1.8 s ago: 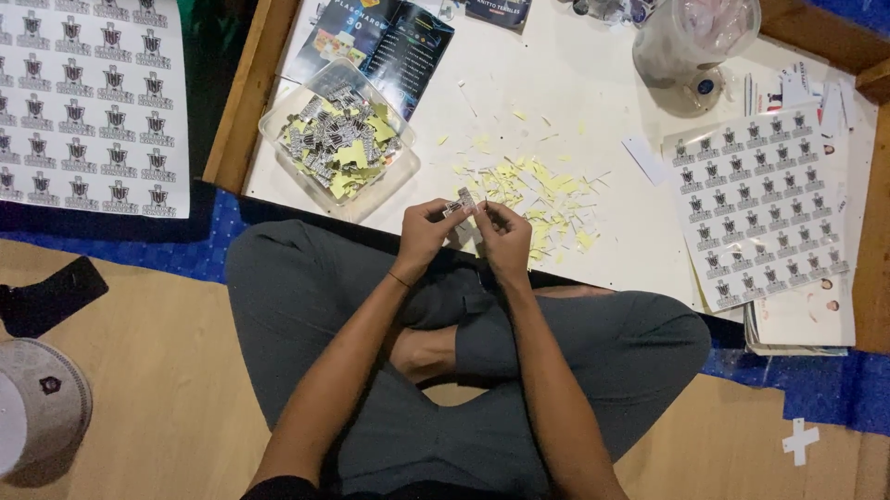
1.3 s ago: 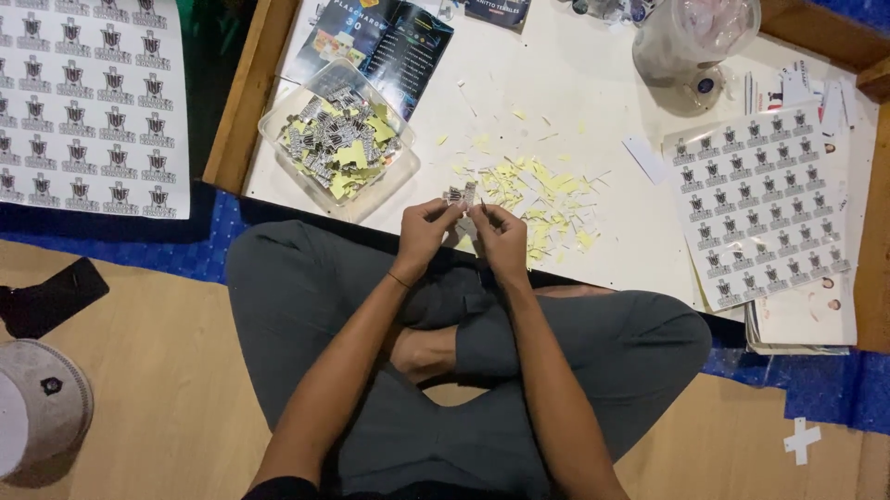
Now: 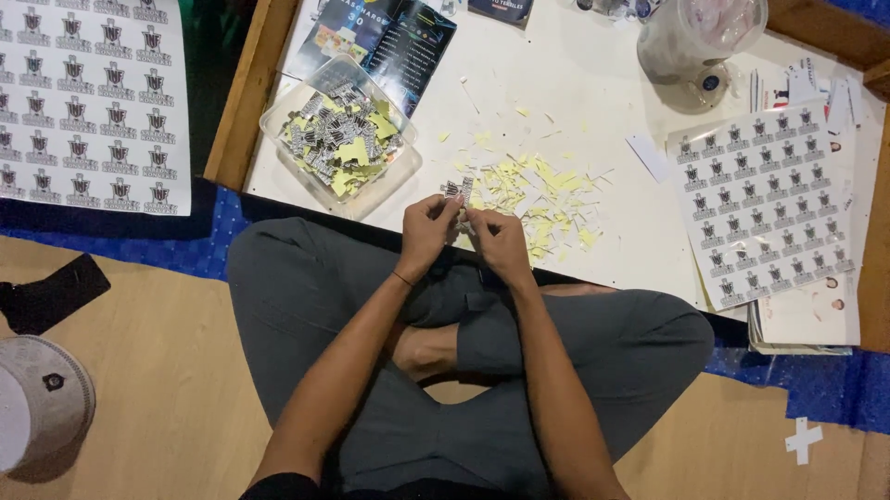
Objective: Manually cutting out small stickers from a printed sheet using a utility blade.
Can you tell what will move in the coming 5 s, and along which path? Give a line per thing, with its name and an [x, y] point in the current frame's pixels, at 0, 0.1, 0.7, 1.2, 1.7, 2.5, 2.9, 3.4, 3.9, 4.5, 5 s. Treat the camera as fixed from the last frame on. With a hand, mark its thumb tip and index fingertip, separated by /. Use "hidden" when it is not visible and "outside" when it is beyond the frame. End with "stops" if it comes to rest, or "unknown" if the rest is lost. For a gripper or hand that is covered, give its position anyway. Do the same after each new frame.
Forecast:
right hand: [468, 208]/[470, 243] [466, 207]/[464, 236] [482, 204]/[467, 222] [479, 207]/[467, 224] [478, 210]/[470, 224] [480, 208]/[476, 232] [477, 209]/[469, 229] [477, 208]/[469, 231] [476, 209]/[470, 238] [478, 207]/[465, 226] [476, 209]/[466, 220]

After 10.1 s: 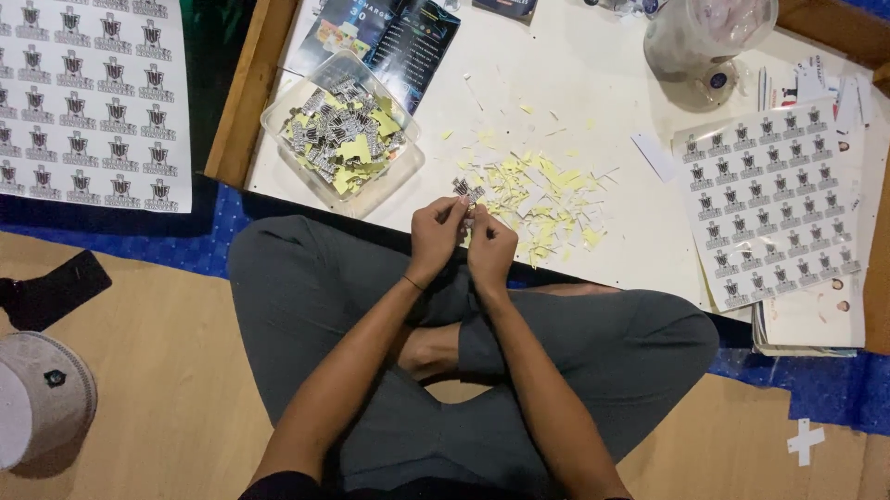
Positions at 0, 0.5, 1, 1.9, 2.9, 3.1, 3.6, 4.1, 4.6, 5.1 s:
right hand: [482, 203]/[470, 243] [480, 202]/[467, 244] [481, 204]/[469, 245] [478, 204]/[472, 243] [482, 206]/[472, 241] [483, 204]/[470, 237] [481, 202]/[475, 243] [467, 211]/[478, 204] stops

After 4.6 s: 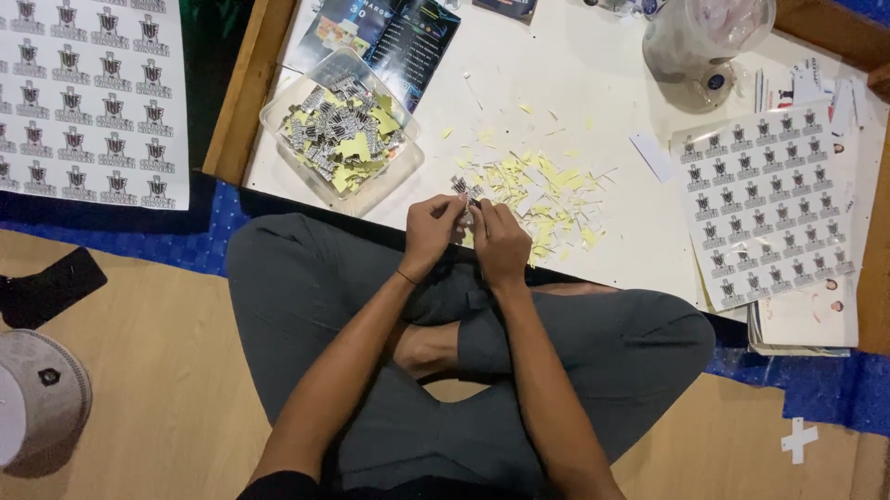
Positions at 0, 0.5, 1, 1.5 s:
small utility blade: [474, 201] [474, 202] [498, 197] [491, 199]

